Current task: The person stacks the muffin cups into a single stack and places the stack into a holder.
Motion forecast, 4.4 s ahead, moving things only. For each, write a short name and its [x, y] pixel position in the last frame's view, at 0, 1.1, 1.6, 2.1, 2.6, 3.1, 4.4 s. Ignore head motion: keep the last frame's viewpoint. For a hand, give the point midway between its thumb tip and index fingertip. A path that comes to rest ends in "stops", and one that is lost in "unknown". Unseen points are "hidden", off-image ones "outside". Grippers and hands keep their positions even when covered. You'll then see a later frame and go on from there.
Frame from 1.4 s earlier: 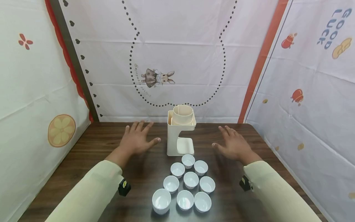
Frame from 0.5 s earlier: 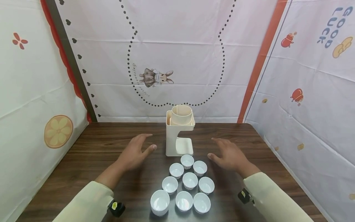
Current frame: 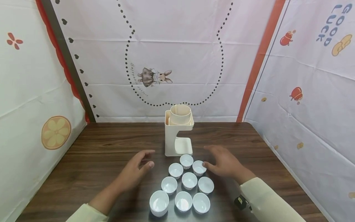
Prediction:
white muffin cup: [199, 168] [199, 167] [200, 167] [200, 167] [200, 162] [192, 165] [170, 184]
left hand: [152, 158] [159, 199] stops
right hand: [202, 156] [195, 166] [195, 167] [196, 166] [195, 163] [187, 167] [165, 185]

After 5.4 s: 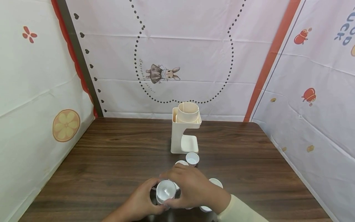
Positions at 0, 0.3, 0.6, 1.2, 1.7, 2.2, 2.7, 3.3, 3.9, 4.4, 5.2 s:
white muffin cup: [189, 198] [189, 198] [189, 198] [189, 198] [189, 198] [189, 198] [189, 196] [186, 188] [181, 184] [176, 184] [166, 191]
right hand: [160, 191] [159, 193] [160, 194] [173, 194] [182, 197] [184, 198] [184, 197] [181, 189] [176, 186] [171, 186] [161, 191]

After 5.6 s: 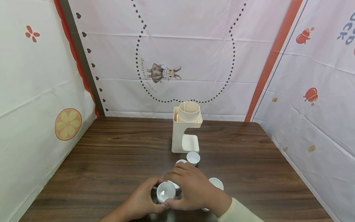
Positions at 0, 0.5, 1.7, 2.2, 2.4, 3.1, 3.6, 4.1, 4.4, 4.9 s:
white muffin cup: [206, 209] [206, 209] [206, 209] [206, 199] [206, 199] [204, 194] [195, 188] [188, 185] [184, 185] [175, 185]
right hand: [161, 192] [172, 191] [200, 198] [202, 201] [202, 202] [199, 197] [190, 191] [184, 187] [180, 186] [171, 187]

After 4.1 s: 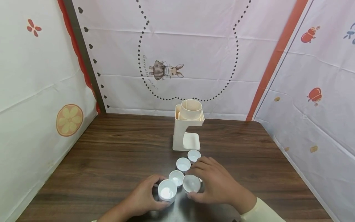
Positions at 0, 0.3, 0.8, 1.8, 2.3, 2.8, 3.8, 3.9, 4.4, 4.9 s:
white muffin cup: [191, 184] [187, 183] [179, 183] [168, 188] stops
white muffin cup: [176, 178] [176, 178] [176, 178] [176, 178] [176, 178] [176, 178] [175, 180] [175, 180] [177, 174] [180, 170]
right hand: [185, 185] [181, 184] [173, 185] [163, 190] [169, 186] [176, 179] [173, 181] [173, 181] [174, 174] [176, 169]

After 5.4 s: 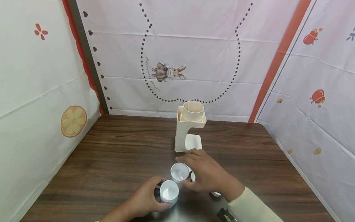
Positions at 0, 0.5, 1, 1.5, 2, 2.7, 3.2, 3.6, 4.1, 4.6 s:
white muffin cup: [180, 172] [175, 177] [171, 184] [168, 189] [169, 190] [169, 191] [169, 191] [169, 191] [169, 191] hidden
right hand: [177, 171] [173, 176] [168, 183] [167, 187] [172, 186] [190, 185] [204, 186] [210, 185] [213, 186] [214, 186]

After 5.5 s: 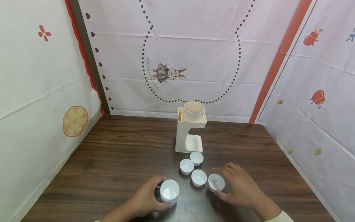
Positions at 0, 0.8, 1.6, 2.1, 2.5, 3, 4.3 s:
white muffin cup: [216, 183] [206, 178] [192, 176] [185, 177] [178, 179] [171, 182] [164, 191]
right hand: [212, 182] [201, 177] [188, 176] [181, 176] [175, 178] [168, 181] [180, 184]

